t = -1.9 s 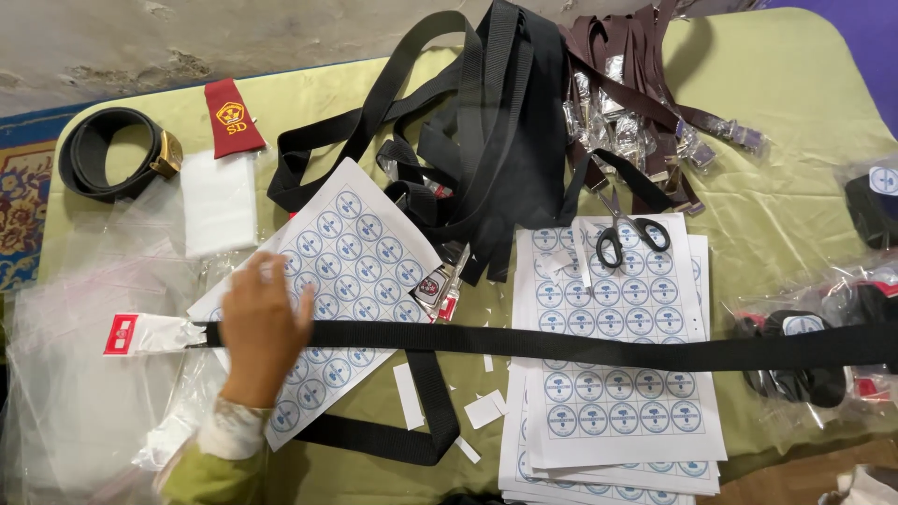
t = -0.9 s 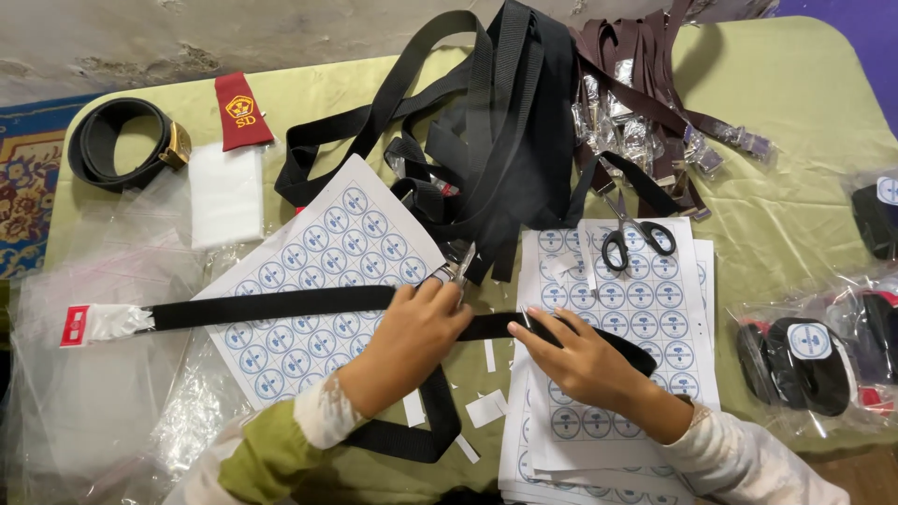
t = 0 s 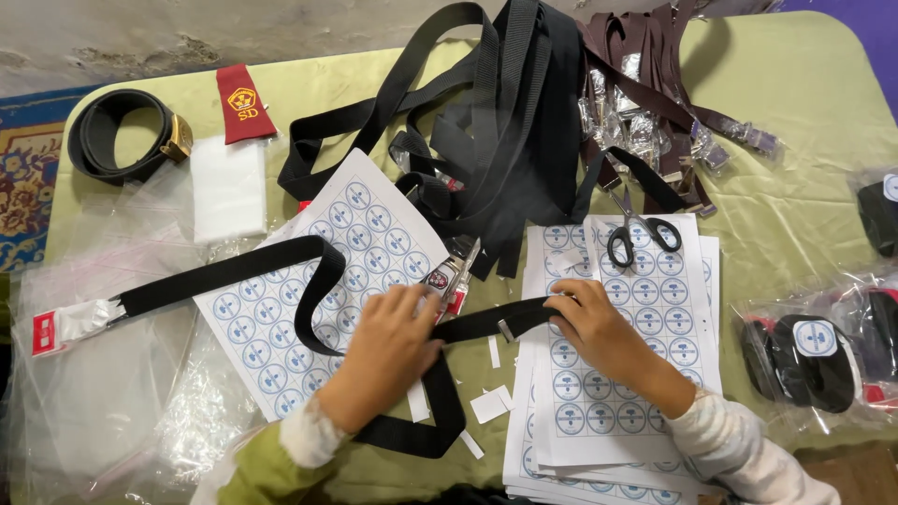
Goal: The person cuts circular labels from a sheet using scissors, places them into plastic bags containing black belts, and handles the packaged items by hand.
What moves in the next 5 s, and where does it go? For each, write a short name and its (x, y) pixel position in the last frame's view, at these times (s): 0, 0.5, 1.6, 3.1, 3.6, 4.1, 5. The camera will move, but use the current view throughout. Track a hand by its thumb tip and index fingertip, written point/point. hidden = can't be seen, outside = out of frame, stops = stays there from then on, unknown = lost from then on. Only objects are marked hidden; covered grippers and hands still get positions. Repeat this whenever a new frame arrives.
black belt with red-tagged buckle: (320, 288) (327, 289) (326, 287) (325, 281) (337, 284) (347, 287) (357, 292)
left hand: (441, 345)/(438, 302) (506, 295)/(492, 279) (520, 292)/(502, 281) (530, 319)/(515, 320) (522, 296)/(519, 288) (507, 283)/(508, 277) (522, 293)/(523, 281)
right hand: (553, 320)/(547, 305) (549, 281)/(551, 278) (561, 276)/(564, 266) (532, 340)/(527, 334) (541, 316)/(541, 309) (558, 307)/(554, 311) (562, 286)/(568, 280)

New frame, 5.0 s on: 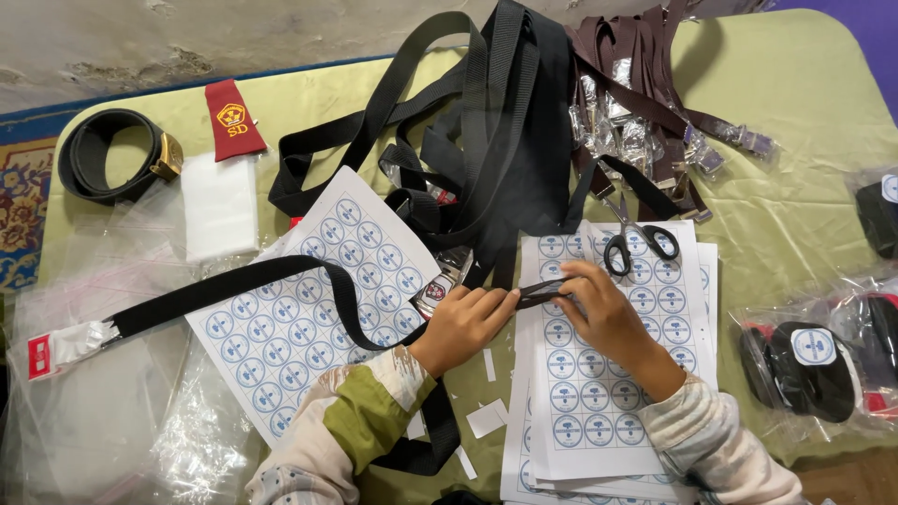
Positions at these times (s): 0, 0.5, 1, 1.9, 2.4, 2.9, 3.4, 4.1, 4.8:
black belt with red-tagged buckle: (348, 309) (350, 308) (351, 306) (357, 294) (365, 297) (362, 308) (365, 307) (356, 312) (370, 307)
left hand: (515, 307)/(515, 295) (512, 305)/(504, 295) (512, 308)/(516, 299) (517, 318)/(526, 307) (517, 326)/(506, 299) (514, 313)/(513, 294) (512, 314)/(491, 303) (512, 312)/(521, 300) (517, 318)/(511, 292)
right hand: (556, 297)/(562, 291) (561, 298)/(559, 294) (541, 355)/(521, 340) (518, 356)/(524, 331) (548, 314)/(560, 300) (552, 312)/(559, 269) (542, 312)/(534, 293) (528, 344)/(516, 326) (541, 340)/(548, 305)

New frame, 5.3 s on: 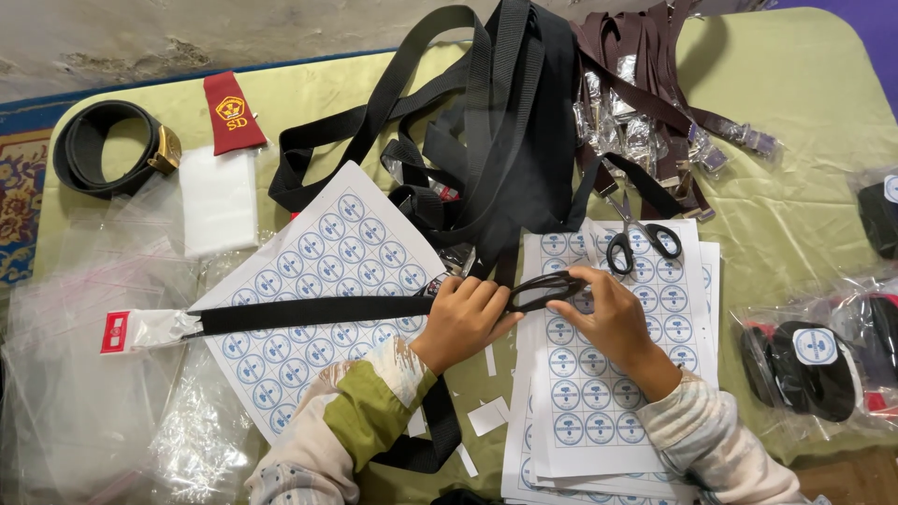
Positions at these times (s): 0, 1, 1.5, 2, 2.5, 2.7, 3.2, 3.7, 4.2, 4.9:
black belt with red-tagged buckle: (379, 307) (381, 312) (383, 310) (391, 310) (401, 311) (408, 310) stops
left hand: (520, 313)/(506, 292) (521, 319)/(498, 306) (516, 307)/(506, 292) (519, 309)/(526, 295) (526, 321)/(527, 296) (522, 321)/(519, 296) (517, 316)/(517, 289) stops
right hand: (553, 304)/(570, 274) (549, 310)/(540, 284) (569, 323)/(537, 302) (548, 336)/(518, 319) (530, 352)/(526, 316) (538, 340)/(540, 305) (546, 318)/(558, 290) (555, 310)/(564, 272) (541, 321)/(539, 276) (543, 326)/(522, 315)

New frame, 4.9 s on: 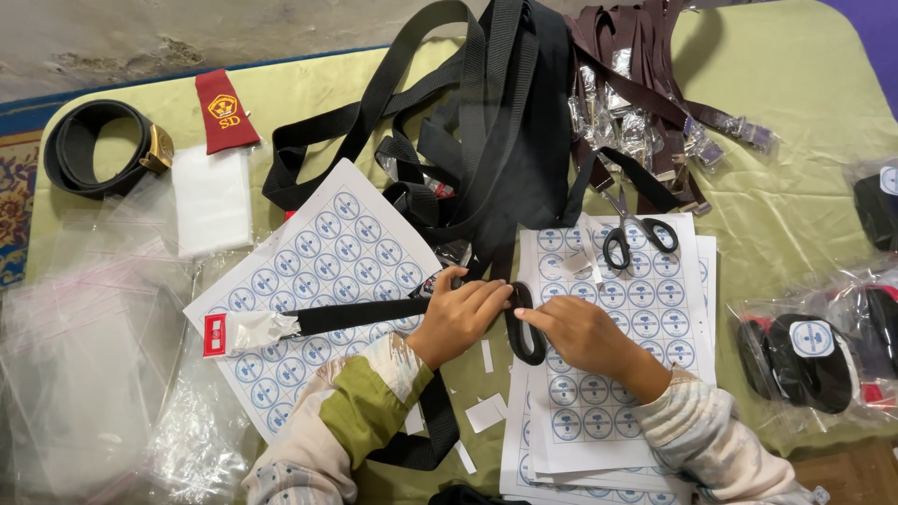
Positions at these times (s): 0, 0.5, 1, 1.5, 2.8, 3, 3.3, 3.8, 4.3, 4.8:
black belt with red-tagged buckle: (410, 309) (414, 310) (417, 307) (525, 287) (525, 332) (518, 343) (505, 347) (522, 316) (524, 314) (530, 301)
left hand: (509, 296)/(510, 286) (518, 312)/(513, 293) (514, 311)/(507, 292) (510, 300)/(512, 275) (511, 303)/(500, 294) (516, 306)/(505, 298) (518, 310)/(501, 306) (506, 301)/(507, 292) (528, 336)/(514, 295) (522, 311)/(497, 286)
right hand: (540, 322)/(519, 312) (532, 338)/(517, 315) (546, 311)/(556, 293) (551, 301)/(567, 266) (551, 321)/(529, 317) (537, 340)/(521, 314) (527, 355)/(526, 340) (542, 323)/(551, 305) (542, 321)/(551, 306) (551, 308)/(561, 283)

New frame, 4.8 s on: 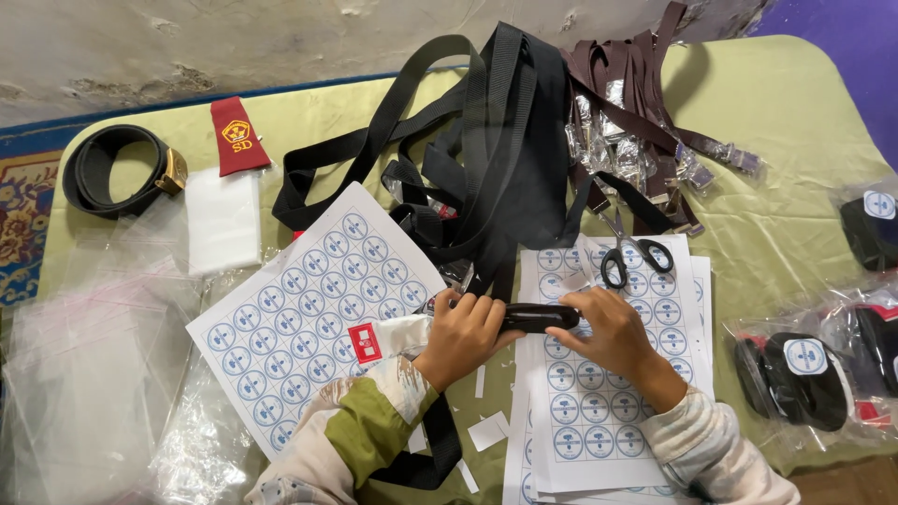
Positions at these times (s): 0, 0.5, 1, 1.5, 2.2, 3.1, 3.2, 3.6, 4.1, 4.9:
black belt with red-tagged buckle: (530, 318) (528, 345) (520, 366) (524, 344) (538, 320) (521, 334) (519, 334) (533, 313) (537, 316) (544, 324)
left hand: (522, 329)/(498, 304) (517, 322)/(528, 304) (527, 339)/(541, 336) (518, 332)/(500, 304) (520, 329)/(522, 299) (513, 363)/(520, 358) (517, 356)/(517, 359) (521, 338)/(511, 294) (521, 348)/(521, 297) (525, 352)/(523, 299)
right hand: (551, 326)/(560, 301) (557, 356)/(527, 349) (534, 366)/(531, 342) (532, 349)/(533, 326) (543, 329)/(555, 311) (540, 351)/(529, 325) (540, 350)/(539, 314) (549, 335)/(548, 315) (542, 349)/(536, 337) (530, 355)/(525, 324)

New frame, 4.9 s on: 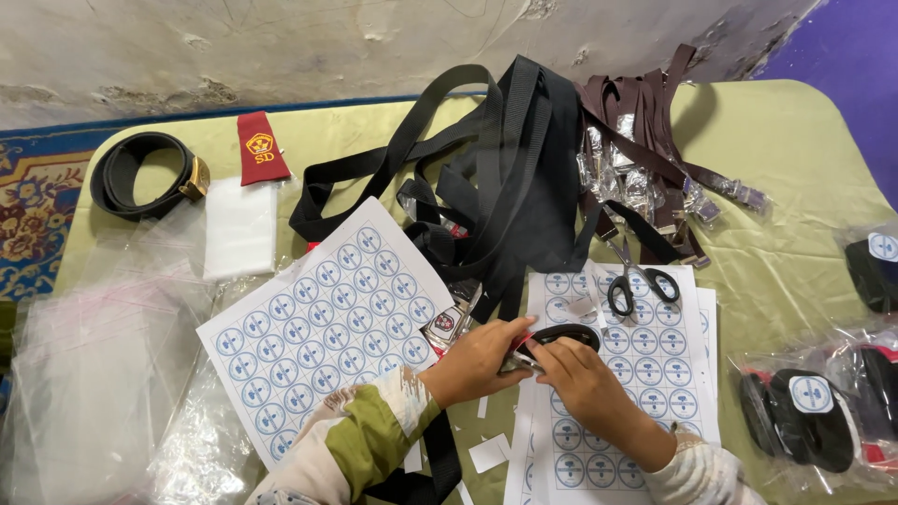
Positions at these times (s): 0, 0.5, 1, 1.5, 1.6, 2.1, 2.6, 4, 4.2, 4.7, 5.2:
black belt with red-tagged buckle: (551, 345) (552, 345) (555, 349) (562, 347) (563, 347) (559, 346) (560, 345) (536, 371) (525, 390) (533, 379) (538, 378)
clear plastic bag: hidden hidden hidden hidden hidden hidden (216, 227) (468, 263) (465, 257) (467, 251) (469, 258)
left hand: (531, 371)/(532, 319) (529, 368)/(532, 316) (527, 376)/(536, 324) (524, 368)/(530, 314) (462, 293)/(457, 257) (181, 280)/(131, 292) (171, 222)/(183, 220) (494, 312)/(486, 328) (496, 316)/(492, 322) (503, 327)/(496, 329) (512, 329)/(516, 317)
right hand: (536, 375)/(532, 343) (537, 372)/(534, 355) (534, 381)/(520, 353) (531, 380)/(532, 351) (533, 380)/(531, 349) (530, 379)/(526, 349) (530, 379)/(526, 349) (556, 414)/(554, 422) (561, 432)/(552, 440) (562, 422)/(560, 432) (577, 422)/(567, 427)

